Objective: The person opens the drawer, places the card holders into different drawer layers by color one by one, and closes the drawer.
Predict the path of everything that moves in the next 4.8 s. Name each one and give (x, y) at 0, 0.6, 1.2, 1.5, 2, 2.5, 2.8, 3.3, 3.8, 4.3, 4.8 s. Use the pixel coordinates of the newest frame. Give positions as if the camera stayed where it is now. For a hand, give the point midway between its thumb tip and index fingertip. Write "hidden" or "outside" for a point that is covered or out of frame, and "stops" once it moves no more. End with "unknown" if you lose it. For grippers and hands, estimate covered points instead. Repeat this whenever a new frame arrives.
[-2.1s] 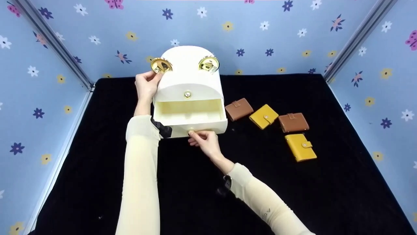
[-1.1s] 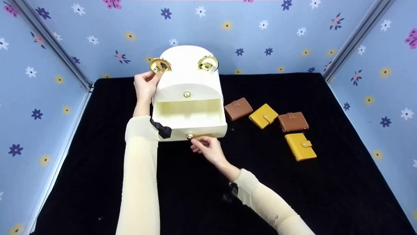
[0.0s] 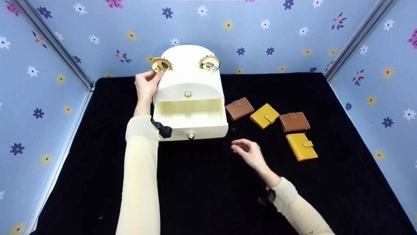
yellow card holder: (302, 147) (302, 147) (302, 147) (302, 147) (302, 147) (301, 146) (299, 146) (298, 146) (298, 146) (296, 145) (287, 140)
right hand: (228, 142) (247, 143) (267, 139) (276, 137) (290, 135) (295, 135) (295, 136) (293, 139) (293, 139) (290, 138) (281, 134)

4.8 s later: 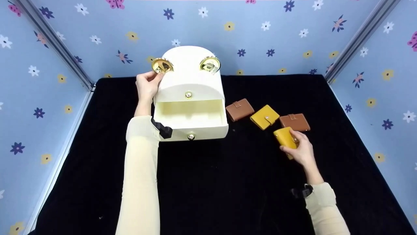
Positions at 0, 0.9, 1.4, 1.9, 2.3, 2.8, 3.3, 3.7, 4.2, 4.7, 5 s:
yellow card holder: (287, 142) (261, 130) (242, 120) (223, 112) (209, 109) (199, 111) (196, 113) (200, 121) stops
right hand: (281, 135) (255, 126) (236, 118) (217, 111) (203, 108) (193, 110) (190, 113) (189, 112) (200, 106) (216, 103) (226, 102)

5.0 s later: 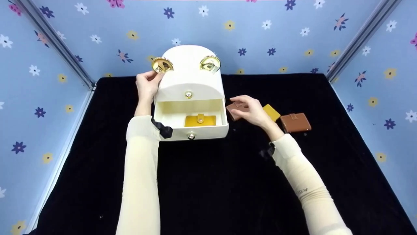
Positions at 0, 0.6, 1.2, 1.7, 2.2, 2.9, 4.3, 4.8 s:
yellow card holder: (270, 113) (270, 113) (270, 113) (263, 117) (262, 115) (263, 116) (257, 123) (253, 122)
right hand: (226, 102) (240, 102) (247, 108) (253, 111) (257, 113) (258, 114) (254, 120) (250, 118)

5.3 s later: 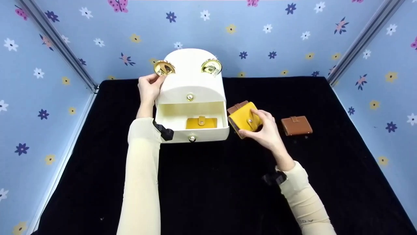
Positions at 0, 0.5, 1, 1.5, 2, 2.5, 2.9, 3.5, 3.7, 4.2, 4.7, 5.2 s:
yellow card holder: (245, 119) (230, 115) (214, 113) (207, 112) (205, 112) (204, 118) stops
right hand: (242, 118) (226, 113) (211, 111) (203, 110) (200, 110) (200, 115) (198, 123) (195, 135) (195, 136) (191, 139) (188, 138) (188, 136)

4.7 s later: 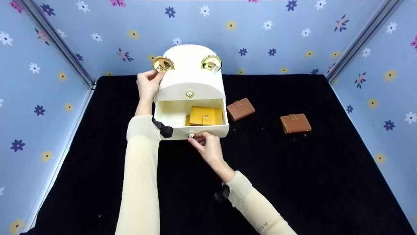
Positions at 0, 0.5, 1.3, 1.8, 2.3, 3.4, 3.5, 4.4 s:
white middle drawer with gold knob: (192, 121) (191, 121) (190, 114) (191, 109) stops
right hand: (187, 135) (187, 133) (186, 120) (187, 114) (186, 110) (188, 117) (189, 118) (187, 120)

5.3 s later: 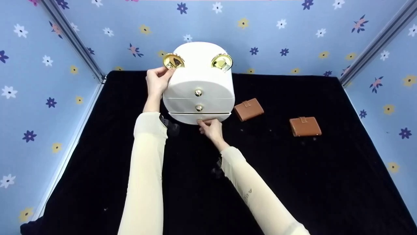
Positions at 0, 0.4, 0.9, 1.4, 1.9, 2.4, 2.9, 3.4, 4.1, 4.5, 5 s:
white bottom drawer with gold knob: (199, 119) (199, 120) (199, 124) (200, 127) (200, 130) (199, 133) stops
right hand: (194, 120) (194, 124) (194, 133) (193, 141) (194, 146) (194, 151) (194, 153) (200, 157) (220, 158) (230, 147) (236, 132)

